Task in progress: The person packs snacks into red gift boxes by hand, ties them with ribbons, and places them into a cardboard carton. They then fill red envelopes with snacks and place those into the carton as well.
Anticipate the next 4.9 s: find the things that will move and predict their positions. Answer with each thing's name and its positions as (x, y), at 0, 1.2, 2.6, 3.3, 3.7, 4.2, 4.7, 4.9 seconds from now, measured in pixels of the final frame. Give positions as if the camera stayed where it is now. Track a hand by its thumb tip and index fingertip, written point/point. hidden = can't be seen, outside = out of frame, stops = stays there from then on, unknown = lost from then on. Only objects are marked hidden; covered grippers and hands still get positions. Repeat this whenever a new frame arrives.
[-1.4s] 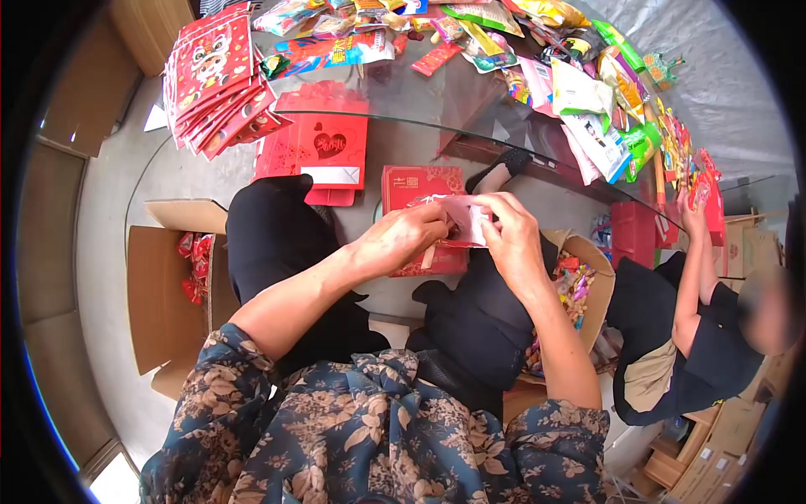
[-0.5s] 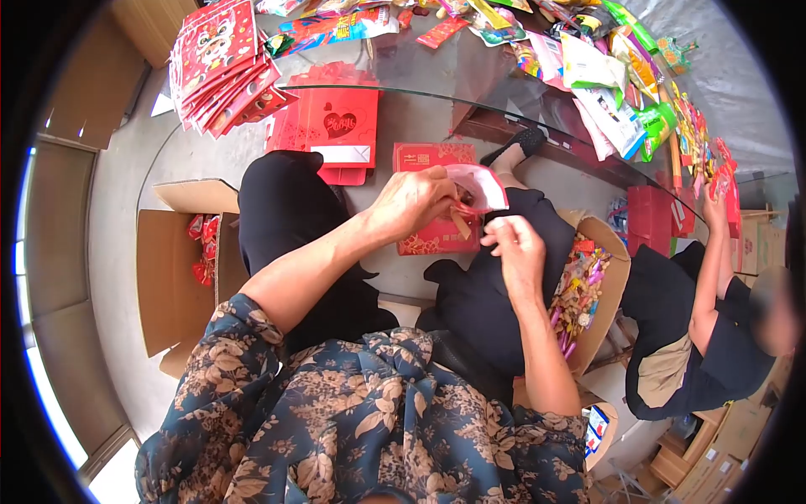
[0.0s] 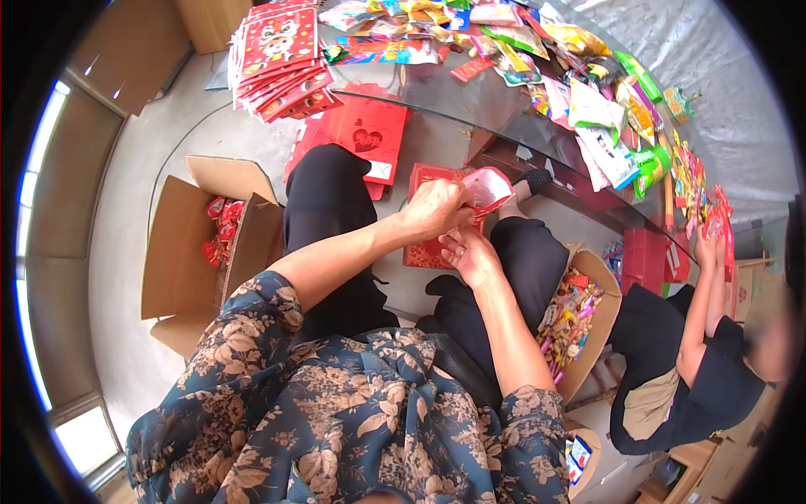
red snack-filled gift pouch with gold drawstring: (476, 197) (465, 204) (462, 201) (455, 210) (454, 216) (459, 217) (454, 225) (457, 226)
left hand: (468, 215)/(466, 208) (469, 213)/(477, 225) (464, 209)/(470, 222) (462, 211)/(466, 223) (463, 218)/(467, 230) (468, 224)/(475, 234) (462, 231)/(467, 236) (460, 232)/(466, 239)
right hand: (462, 219)/(453, 223) (468, 245)/(452, 250) (472, 236)/(470, 227) (447, 259)/(443, 261) (457, 234)/(449, 236) (464, 240)/(453, 245) (448, 256)/(444, 267) (449, 259)/(444, 270)

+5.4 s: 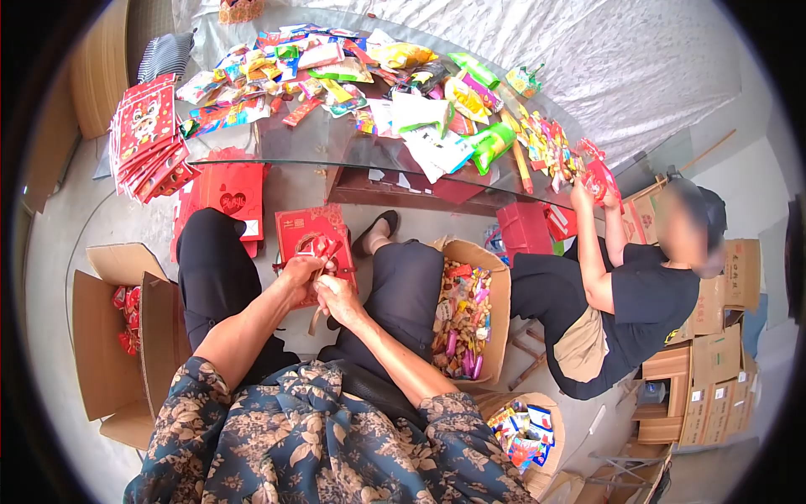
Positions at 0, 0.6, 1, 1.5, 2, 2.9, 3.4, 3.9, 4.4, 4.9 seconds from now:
red snack-filled gift pouch with gold drawstring: (317, 255) (316, 257) (317, 257) (320, 260) (313, 267) (319, 265) (314, 253) (320, 267) (322, 269) (316, 272)
left hand: (323, 257)/(330, 264) (322, 259)/(329, 267) (322, 259)/(329, 268) (323, 262)/(329, 268) (326, 259)/(333, 264) (323, 255)/(319, 257) (312, 241)/(319, 244) (312, 247)/(317, 245) (316, 253)/(321, 251) (319, 251)/(317, 251)
right hand: (317, 284)/(317, 295) (317, 285)/(319, 298) (317, 286)/(319, 299) (317, 287)/(317, 297) (320, 278)/(317, 284) (342, 253)/(335, 248) (334, 241)/(329, 242) (331, 246)/(326, 245) stops

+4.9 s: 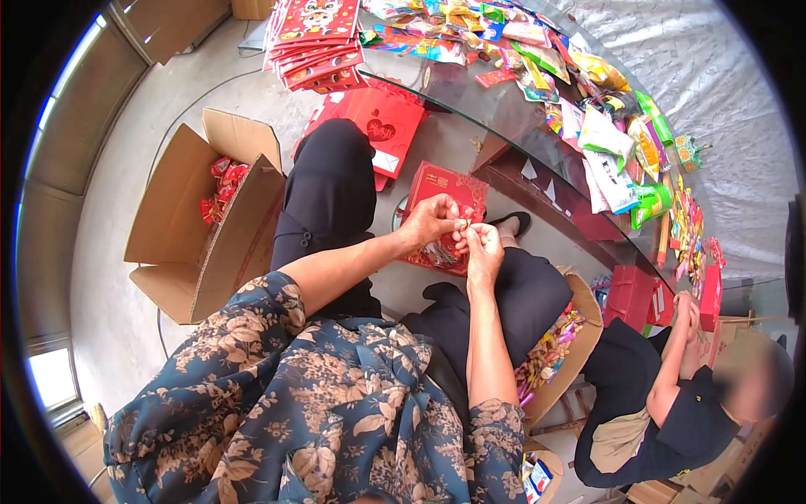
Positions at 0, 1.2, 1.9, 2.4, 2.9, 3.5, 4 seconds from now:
left hand: (461, 222)/(459, 220) (461, 225)/(459, 227) (460, 239)/(464, 233) (458, 234)/(458, 227) (462, 224)/(458, 230) (448, 209)/(444, 215) (449, 209)/(445, 214)
right hand: (470, 228)/(470, 225) (465, 231)/(466, 230) (470, 237)/(475, 234) (472, 235)/(473, 233) (466, 233)/(469, 231) (481, 237)/(484, 236) (459, 242)/(465, 242)

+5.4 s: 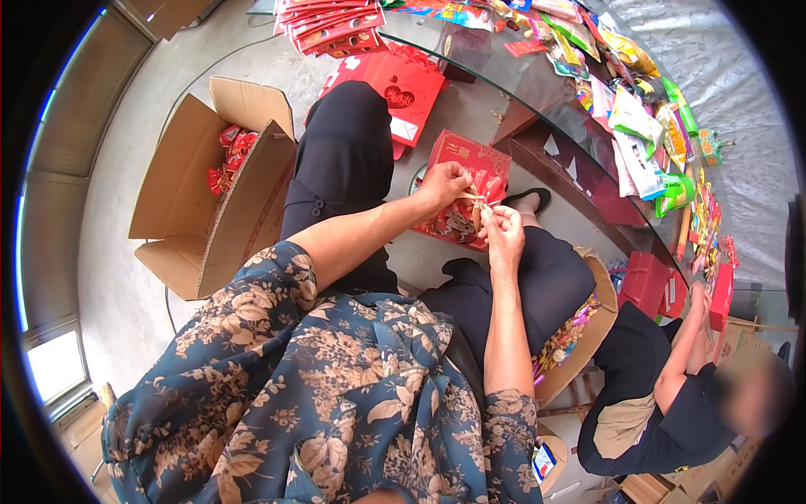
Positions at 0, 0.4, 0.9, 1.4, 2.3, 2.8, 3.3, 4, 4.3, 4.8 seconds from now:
red snack-filled gift pouch with gold drawstring: (471, 205) (473, 206) (474, 204) (474, 207) (480, 209) (477, 206) (474, 206) (474, 207) (475, 205) (479, 219)
left hand: (470, 176)/(468, 182) (479, 196)/(466, 196) (468, 211)/(465, 206) (478, 205)/(469, 207) (478, 203)/(478, 192) (467, 187)/(464, 188) (471, 192)/(467, 191) (467, 192)/(464, 195) (466, 188)/(464, 190) (472, 220)/(469, 211)

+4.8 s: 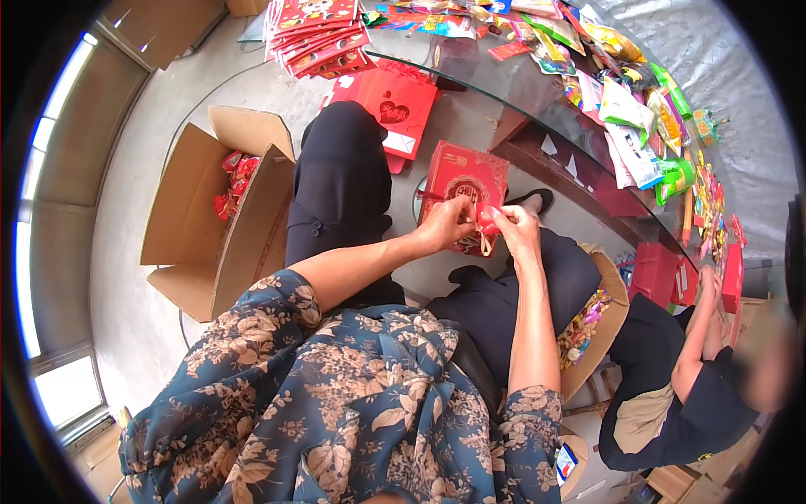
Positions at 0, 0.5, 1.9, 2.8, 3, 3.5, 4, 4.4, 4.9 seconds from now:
red snack-filled gift pouch with gold drawstring: (480, 226) (479, 230) (176, 131) (201, 250) (209, 236) (217, 216) stops
left hand: (473, 227)/(469, 218) (473, 221)/(473, 213) (173, 130)/(170, 122) (198, 250)/(198, 255) (209, 241)/(209, 244) (230, 225)/(232, 226) (211, 230)/(210, 228) (207, 227)/(202, 227) (198, 216)/(194, 214)
right hand: (498, 213)/(500, 212) (498, 231)/(501, 227) (564, 221)/(567, 208) (588, 225)/(587, 219) (581, 219)/(582, 212) (579, 215)/(588, 195) (570, 214)/(590, 197) (567, 217)/(585, 200) (561, 208)/(574, 193)

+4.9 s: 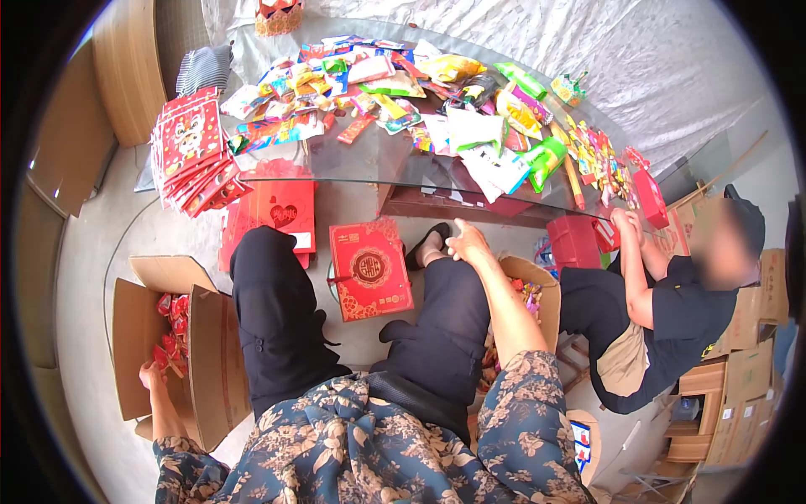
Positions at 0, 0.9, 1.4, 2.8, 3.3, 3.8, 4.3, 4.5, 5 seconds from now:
flat red gift bag with lion print: (190, 132) (190, 132) (190, 132) (190, 130) (298, 192) (351, 244) (349, 233) (354, 232) (357, 237)
left hand: (155, 361)/(151, 359) (175, 221)/(179, 214) (262, 209)/(267, 202) (179, 146)/(179, 146) (316, 239)/(313, 232) (359, 312)/(349, 301) (340, 236)/(339, 246) (347, 249)/(338, 250) (347, 257)/(344, 250)
right hand: (449, 241)/(457, 222) (442, 250)/(446, 229) (448, 238)/(444, 228) (404, 257)/(399, 254) (359, 198)/(322, 207) (352, 223)/(333, 217) (348, 260)/(346, 238) (351, 259)/(354, 238) (371, 240)/(365, 228)

